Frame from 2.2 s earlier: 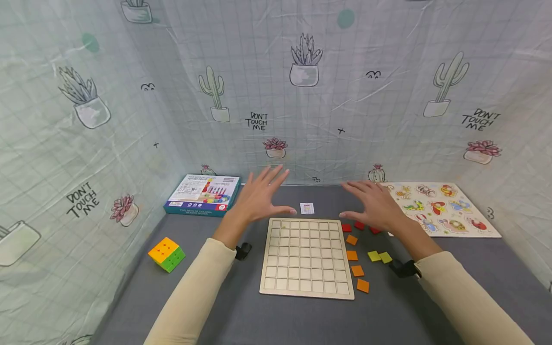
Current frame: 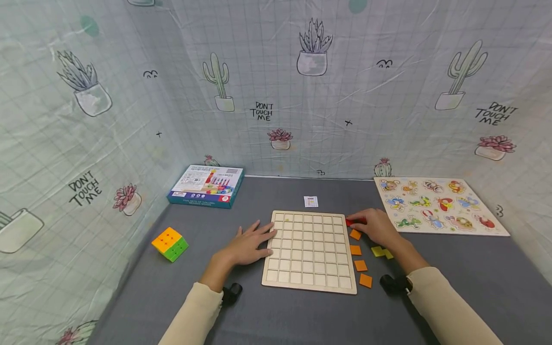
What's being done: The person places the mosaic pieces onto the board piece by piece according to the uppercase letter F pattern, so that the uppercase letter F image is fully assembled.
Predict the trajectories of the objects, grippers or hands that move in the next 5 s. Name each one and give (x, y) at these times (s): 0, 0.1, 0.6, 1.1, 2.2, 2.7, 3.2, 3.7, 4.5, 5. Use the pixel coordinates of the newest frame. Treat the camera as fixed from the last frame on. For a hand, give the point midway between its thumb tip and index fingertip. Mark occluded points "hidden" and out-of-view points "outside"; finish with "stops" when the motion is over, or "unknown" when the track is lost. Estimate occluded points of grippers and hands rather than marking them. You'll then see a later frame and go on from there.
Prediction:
red square tile: (349, 222) (349, 223) (347, 215) (328, 213) (297, 225) stops
right hand: (348, 222) (348, 222) (345, 216) (328, 215) (295, 226) (294, 226) (295, 227) (295, 227) (304, 217) (336, 209)

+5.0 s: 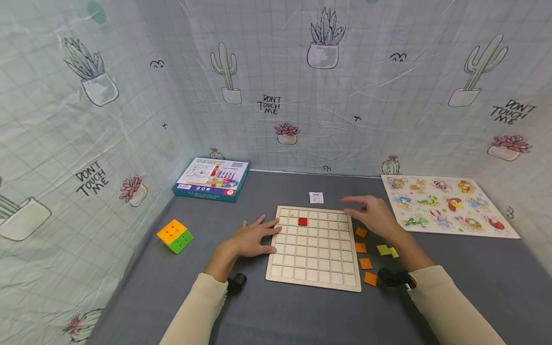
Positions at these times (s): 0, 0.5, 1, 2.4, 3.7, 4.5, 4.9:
red square tile: (369, 217) (369, 217) (368, 217) (365, 209) (314, 220) stops
right hand: (343, 207) (364, 214) (366, 217) (361, 211) (311, 221) stops

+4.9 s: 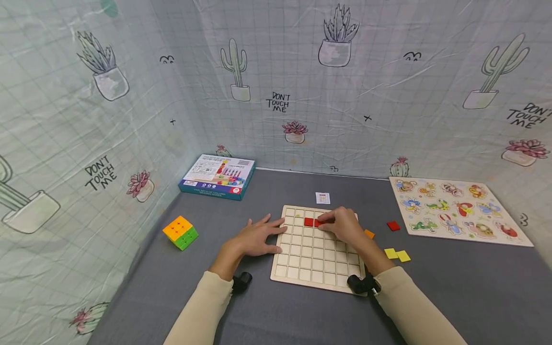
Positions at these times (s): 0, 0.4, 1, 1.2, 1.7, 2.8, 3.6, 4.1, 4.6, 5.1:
red square tile: (393, 226) (393, 226) (393, 226) (393, 226) hidden (392, 226) (392, 219) (386, 214) (367, 220) (338, 222)
right hand: (317, 224) (317, 224) (326, 222) (341, 219) (375, 220) (390, 230) (388, 223) (384, 217) (367, 222) (337, 223)

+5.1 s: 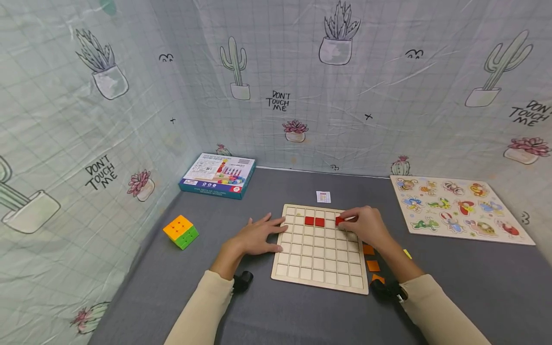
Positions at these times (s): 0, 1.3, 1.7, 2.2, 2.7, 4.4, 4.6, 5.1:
right hand: (338, 222) (329, 224) (329, 224) (329, 224) (333, 222) (366, 235) (366, 235) (365, 229)

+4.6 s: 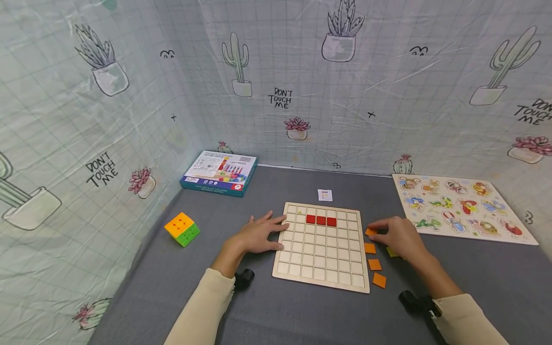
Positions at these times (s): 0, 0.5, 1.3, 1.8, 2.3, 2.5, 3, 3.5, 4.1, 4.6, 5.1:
orange square tile: (370, 232) (370, 226) (342, 227) (315, 227) (310, 227) stops
right hand: (368, 234) (367, 228) (340, 227) (312, 228) (308, 229) (307, 229) (306, 230) (307, 232) (309, 232) (333, 218) (366, 228)

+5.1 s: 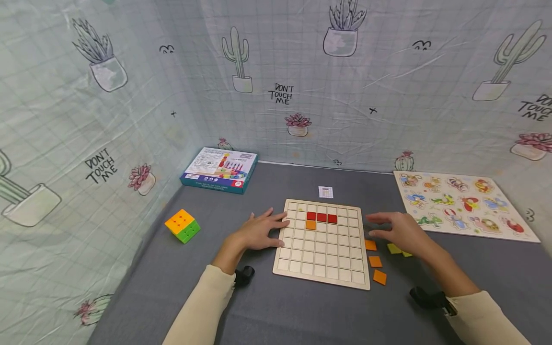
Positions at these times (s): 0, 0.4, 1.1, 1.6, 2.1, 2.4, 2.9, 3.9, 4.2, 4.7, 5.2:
orange square tile: (370, 245) (370, 245) (370, 245) (369, 243) (363, 231) (351, 231) (321, 233) (309, 234) stops
right hand: (366, 226) (369, 242) (370, 248) (370, 246) (364, 235) (352, 233) (320, 235) (308, 237) stops

